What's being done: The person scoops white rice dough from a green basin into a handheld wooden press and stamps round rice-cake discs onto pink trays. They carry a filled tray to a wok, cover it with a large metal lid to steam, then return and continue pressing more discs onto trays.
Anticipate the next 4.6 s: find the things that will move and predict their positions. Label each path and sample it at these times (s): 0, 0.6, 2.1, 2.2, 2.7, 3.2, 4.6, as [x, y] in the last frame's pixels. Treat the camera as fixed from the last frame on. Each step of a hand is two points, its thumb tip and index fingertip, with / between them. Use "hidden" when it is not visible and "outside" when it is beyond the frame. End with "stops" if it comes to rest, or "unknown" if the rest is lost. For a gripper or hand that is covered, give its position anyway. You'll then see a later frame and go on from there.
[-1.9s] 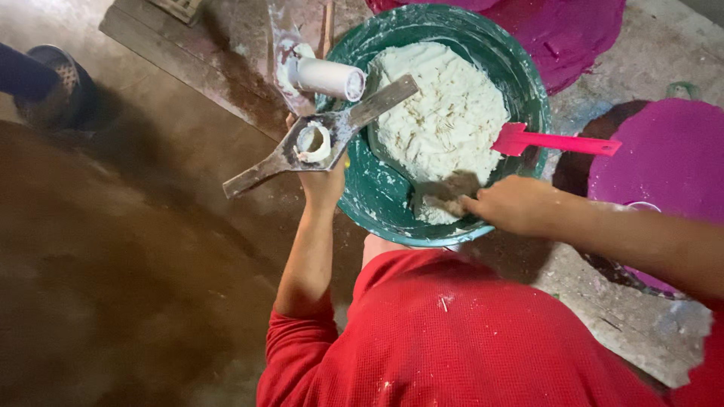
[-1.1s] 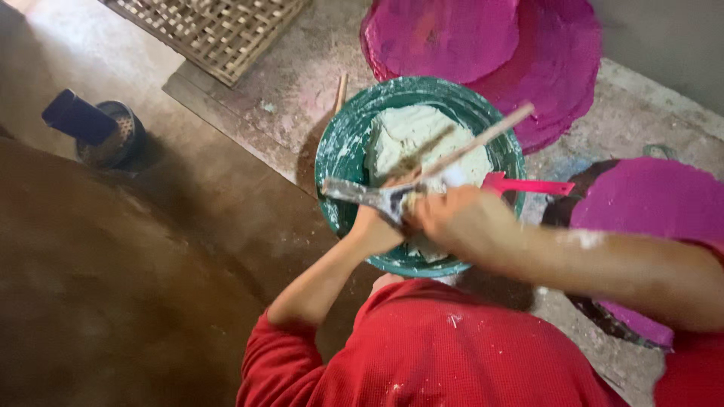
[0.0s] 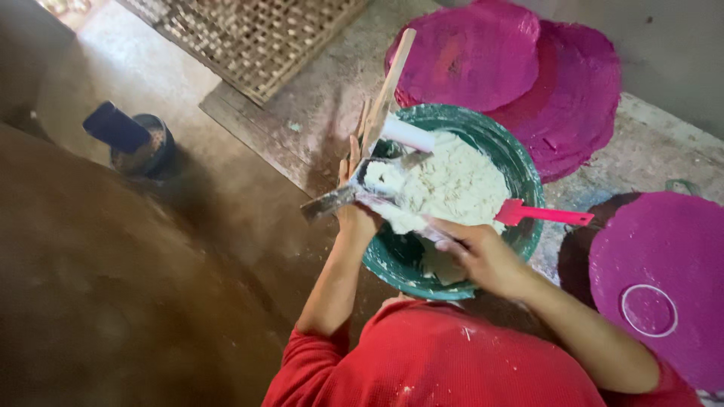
wooden dough press with brass nozzle: [371, 167] [365, 132] outside outside outside [686, 337] outside
flat bamboo scooping stick: [428, 230] [438, 234] [457, 281] stops
left hand: [401, 189]/[392, 158] [384, 159]/[376, 139] outside [709, 284]/outside [670, 263]/[683, 252] [615, 227]/[619, 239] [479, 229]/[486, 216]
right hand: [444, 237]/[433, 209] [467, 236]/[453, 213] outside outside outside outside outside

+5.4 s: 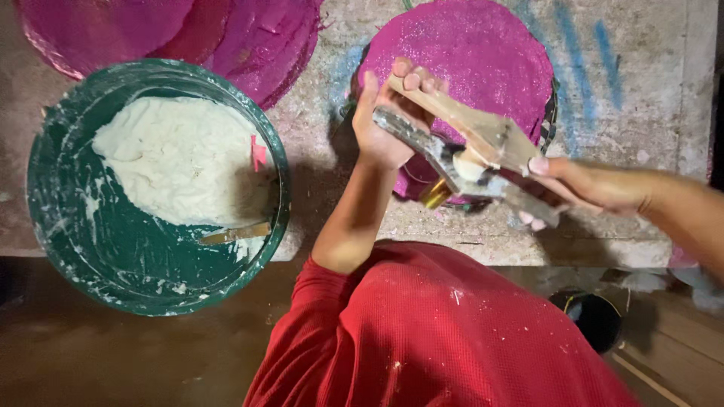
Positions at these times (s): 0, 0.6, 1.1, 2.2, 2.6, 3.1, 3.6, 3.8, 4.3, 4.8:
wooden dough press with brass nozzle: [475, 153] [448, 148] [438, 135] [470, 123] [599, 140] [607, 148] [572, 144] [480, 143] [430, 130] [445, 114]
white plastic ring mold: [423, 162] [423, 162] [423, 162] [423, 162] [423, 144] [411, 125] [429, 147] [428, 143] [424, 133] [424, 133]
left hand: [361, 69]/[397, 81] [349, 87]/[364, 101] [341, 67]/[354, 81] [415, 151]/[403, 111] [419, 177]/[410, 105] [391, 148]/[394, 137] [433, 172]/[429, 150] [368, 80]/[420, 59] [318, 67]/[346, 88] [335, 50]/[364, 75]
right hand: [530, 164]/[516, 199] [482, 160]/[501, 194] [469, 155]/[481, 169] [501, 171]/[500, 169] [618, 206]/[576, 173] [629, 218]/[580, 183] [599, 212]/[547, 192] [531, 169]/[510, 198] [468, 135]/[476, 151] [483, 121]/[495, 124]

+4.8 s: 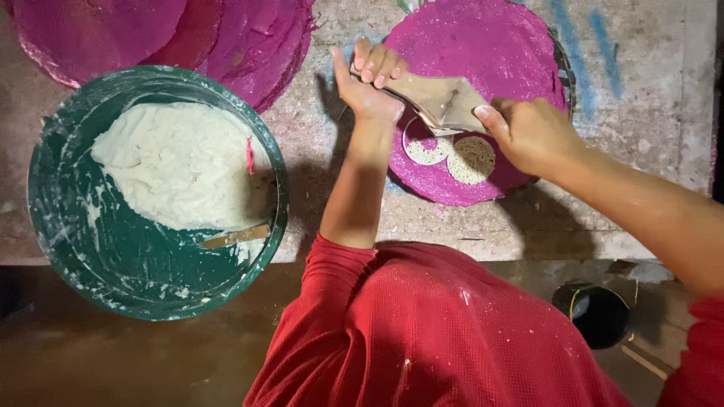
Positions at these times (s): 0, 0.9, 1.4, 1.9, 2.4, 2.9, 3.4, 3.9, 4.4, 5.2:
wooden dough press with brass nozzle: [441, 105] [399, 210] [295, 352] [96, 228] [91, 235] [94, 237] [83, 235] [142, 208] [51, 191] [144, 189]
flat bamboo scooping stick: [235, 237] [235, 237] [235, 237] [235, 218] [236, 199] [272, 204] [265, 204] [219, 182] [185, 140] [199, 185]
left hand: [329, 45]/[359, 68] [463, 265]/[485, 172] [277, 300]/[291, 281] [173, 260]/[183, 239] [120, 236]/[62, 225] [124, 235]/[59, 226] [111, 232]/[49, 219] [171, 214]/[134, 188] [94, 195]/[9, 176] [179, 207]/[145, 168]
right hand: [480, 110]/[492, 114] [495, 241]/[531, 173] [361, 314]/[362, 278] [105, 109]/[28, 131] [238, 195]/[247, 187] [265, 210]/[278, 202] [252, 219]/[270, 207] [203, 199]/[222, 186] [188, 173]/[163, 146] [165, 211]/[140, 201]

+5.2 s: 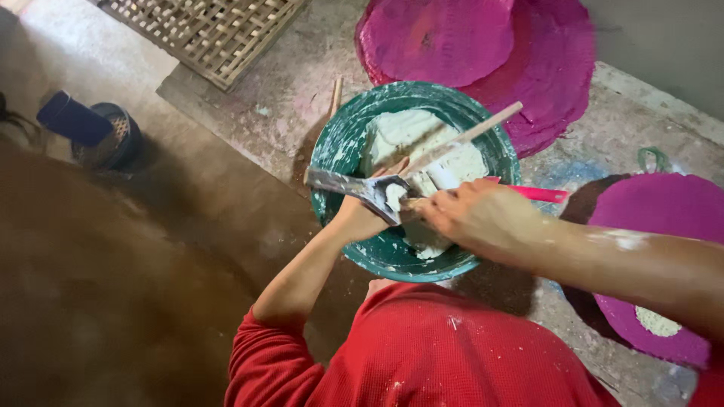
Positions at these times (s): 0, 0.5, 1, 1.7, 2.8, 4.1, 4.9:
wooden dough press with brass nozzle: [398, 187] [389, 178] [346, 152] [668, 374] [704, 279] outside outside
flat bamboo scooping stick: [419, 205] [417, 186] [430, 180] [434, 196] stops
white plastic ring mold: [624, 272] [624, 272] [624, 272] [624, 272] [624, 272] [625, 288] [640, 251]
left hand: [411, 213]/[410, 174] [405, 199]/[396, 151] [364, 179]/[368, 167] [630, 364]/[641, 342] [655, 180]/[665, 198] [586, 294]/[615, 288] [615, 275]/[623, 211]
right hand: [451, 219]/[435, 201] [454, 195]/[430, 179] [467, 192]/[479, 133] outside outside/[706, 349] outside outside

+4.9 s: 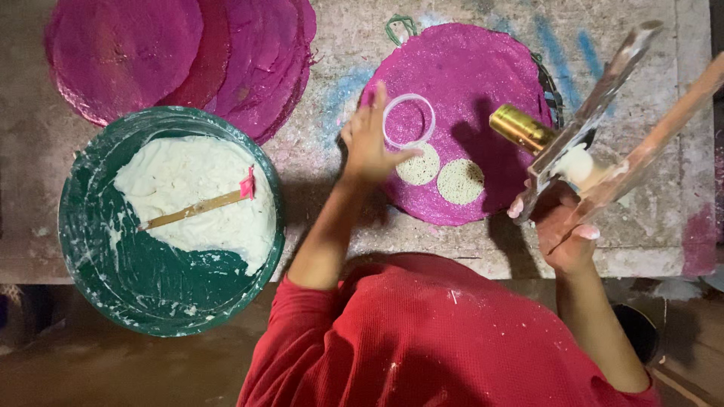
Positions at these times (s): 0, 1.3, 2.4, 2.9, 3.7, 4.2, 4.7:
wooden dough press with brass nozzle: [577, 161] [445, 141] [407, 129] [421, 121] [581, 123] [451, 212] [300, 386]
white plastic ring mold: [408, 121] hidden [404, 153] [404, 153] [408, 150] [411, 82] [411, 82]
left hand: [407, 155]/[372, 94] [332, 73]/[363, 85] [319, 78]/[334, 85] [335, 71]/[348, 78] [409, 178]/[407, 106] [459, 265]/[504, 189] [287, 347]/[297, 326]
right hand: [596, 209]/[541, 179] [489, 152]/[496, 195] [438, 146]/[457, 172] [448, 133]/[471, 157] [605, 191]/[559, 178] [514, 253]/[554, 217] [343, 393]/[350, 347]

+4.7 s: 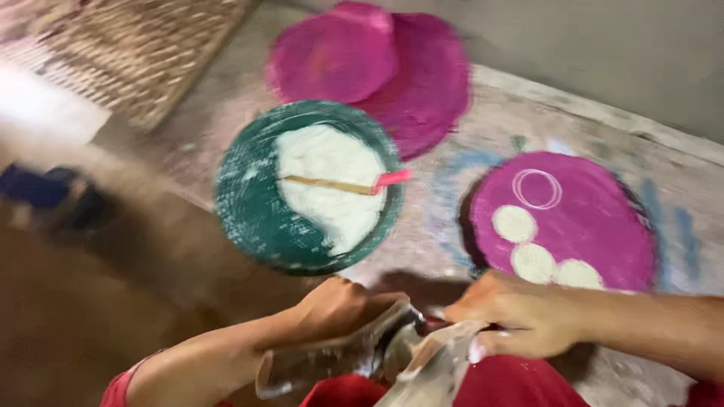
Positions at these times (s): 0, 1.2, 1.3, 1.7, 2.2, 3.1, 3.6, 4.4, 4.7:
wooden dough press with brass nozzle: [402, 353] [240, 197] [236, 197] [240, 197] [257, 192] [300, 179] [273, 165] [269, 149] [277, 141]
flat bamboo scooping stick: [328, 184] [325, 176] [307, 190] [338, 226] [348, 213] [287, 187] [293, 162] [309, 195] [325, 175]
left hand: [386, 324]/[400, 312] [264, 208]/[244, 189] [262, 209]/[245, 192] [264, 207]/[245, 190] [280, 203]/[264, 183] [311, 207]/[305, 177] [290, 178]/[271, 146] [282, 170]/[261, 128] [293, 161]/[276, 128]
right hand: [475, 355]/[468, 336] [339, 183]/[338, 175] [339, 191]/[325, 181] [363, 231]/[347, 219] [365, 217]/[352, 211] [313, 191]/[316, 184] [349, 164]/[340, 158] [326, 202]/[314, 179] [342, 180]/[333, 159]

